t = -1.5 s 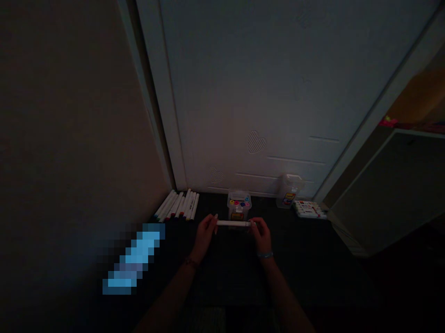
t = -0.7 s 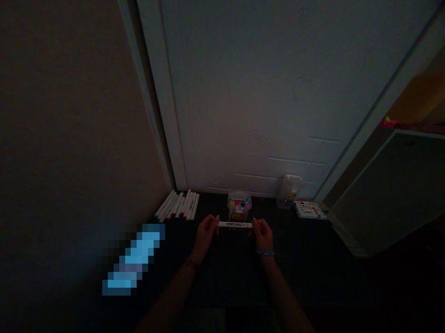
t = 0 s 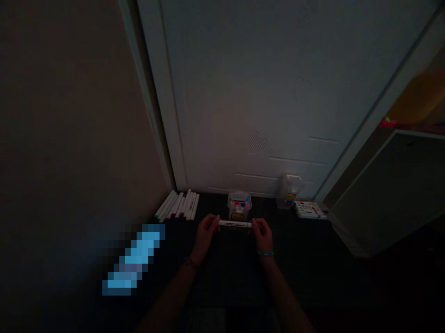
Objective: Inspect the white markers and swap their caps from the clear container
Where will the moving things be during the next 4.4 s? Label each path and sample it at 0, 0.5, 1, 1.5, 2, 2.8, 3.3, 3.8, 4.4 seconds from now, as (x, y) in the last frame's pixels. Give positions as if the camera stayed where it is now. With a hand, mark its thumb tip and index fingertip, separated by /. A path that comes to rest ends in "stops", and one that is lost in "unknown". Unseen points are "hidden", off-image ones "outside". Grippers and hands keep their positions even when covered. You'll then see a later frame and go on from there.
white marker with teal ends: (235, 224) (235, 224) (237, 224) (235, 231) (235, 236) (232, 226) (229, 233) (235, 238) (254, 219)
left hand: (220, 218)/(220, 223) (219, 218)/(219, 225) (221, 218)/(223, 223) (225, 223)/(228, 230) (228, 225)/(229, 231) (214, 216)/(216, 214) (230, 234)/(231, 228) (236, 242)/(236, 237) (229, 225)/(224, 216)
right hand: (254, 221)/(252, 224) (254, 221)/(252, 224) (249, 227)/(250, 223) (239, 238)/(238, 228) (239, 240)/(237, 231) (241, 234)/(239, 227) (232, 243)/(229, 232) (230, 246)/(228, 242) (246, 233)/(243, 224)

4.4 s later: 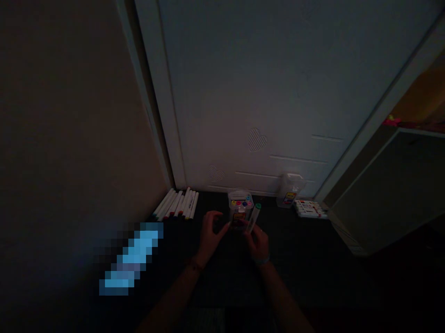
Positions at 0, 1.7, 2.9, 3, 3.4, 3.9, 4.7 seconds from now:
white marker with teal ends: (254, 218) hidden (247, 203) (243, 203) hidden hidden hidden
left hand: (229, 224)/(223, 215) (238, 233)/(232, 215) stops

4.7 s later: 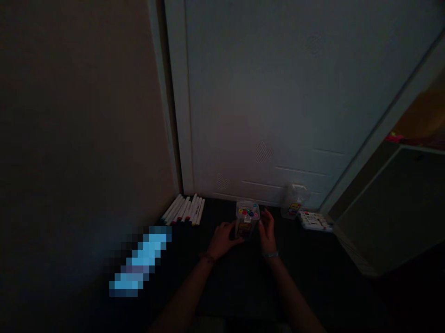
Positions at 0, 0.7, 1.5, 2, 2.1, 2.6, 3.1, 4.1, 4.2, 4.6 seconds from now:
white marker with dark ends: (201, 212) (201, 212) (210, 213) (213, 213) (215, 214) (216, 217) (220, 213) (244, 239) stops
left hand: (244, 240)/(239, 222) (215, 222)/(209, 212) (216, 226)/(210, 215) (214, 227)/(215, 219) (214, 227)/(214, 221) (216, 225)/(214, 225) (212, 224)/(217, 222) (231, 230)/(229, 239) (232, 231)/(229, 239) (230, 228)/(229, 235)
right hand: (262, 223)/(266, 211) (245, 239)/(253, 221) (246, 238)/(253, 221) (246, 238)/(253, 221) (246, 238)/(253, 221) (246, 238)/(254, 221) (250, 236)/(261, 219) (261, 234)/(257, 231) stops

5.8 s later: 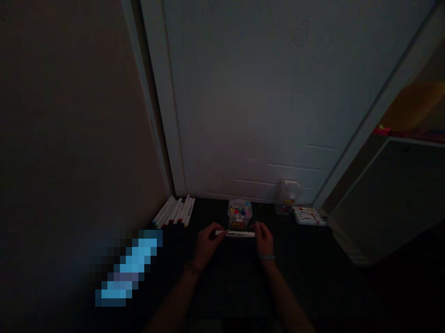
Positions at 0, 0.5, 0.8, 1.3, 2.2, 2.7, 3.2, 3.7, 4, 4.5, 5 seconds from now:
left hand: (226, 232)/(224, 233) (220, 227)/(225, 228) (219, 227)/(224, 224) (221, 227)/(223, 226) stops

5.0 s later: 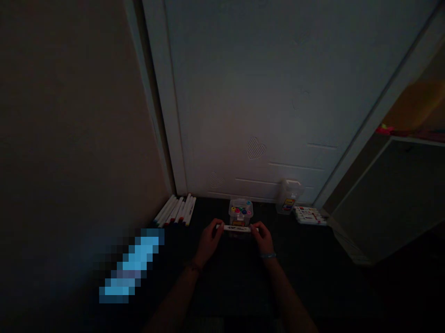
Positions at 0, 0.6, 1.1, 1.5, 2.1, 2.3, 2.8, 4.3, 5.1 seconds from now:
white marker with dark ends: (237, 228) (237, 228) (237, 228) (237, 228) (237, 229) (237, 229) (237, 228) (226, 238) (238, 241)
left hand: (224, 226)/(225, 227) (223, 226)/(225, 227) (224, 226)/(225, 227) (224, 226)/(225, 227) (223, 226)/(225, 228) (224, 226)/(225, 228) (224, 226)/(225, 227) (226, 233)/(224, 221) (240, 245)/(242, 237)
right hand: (252, 227)/(252, 231) (252, 227)/(252, 229) (252, 227)/(251, 229) (252, 227)/(251, 229) (251, 227)/(251, 231) (252, 227)/(252, 231) (252, 227)/(251, 230) (231, 251)/(230, 243) (236, 248)/(233, 238)

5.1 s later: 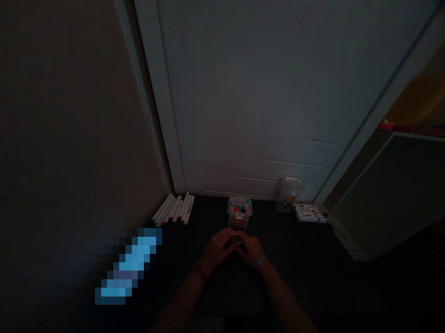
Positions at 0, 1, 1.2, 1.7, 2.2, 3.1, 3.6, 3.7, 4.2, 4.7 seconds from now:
white marker with dark ends: (237, 240) (238, 239) (238, 240) (229, 233) (235, 231) (244, 238) (242, 238) (242, 238) (238, 240) (239, 241)
left hand: (239, 244)/(241, 236) (238, 243)/(242, 237) (238, 243)/(242, 237) (225, 232)/(226, 229) (220, 226)/(220, 224) (241, 245)/(244, 239) (239, 246)/(241, 236) (238, 247)/(240, 235) (236, 246)/(241, 238) (236, 247)/(242, 240)
right hand: (235, 246)/(232, 236) (234, 247)/(231, 236) (234, 247)/(231, 237) (239, 242)/(237, 234) (245, 237)/(245, 233) (242, 241)/(238, 232) (238, 243)/(238, 234) (237, 243)/(237, 237) (236, 246)/(232, 237) (235, 247)/(232, 239)

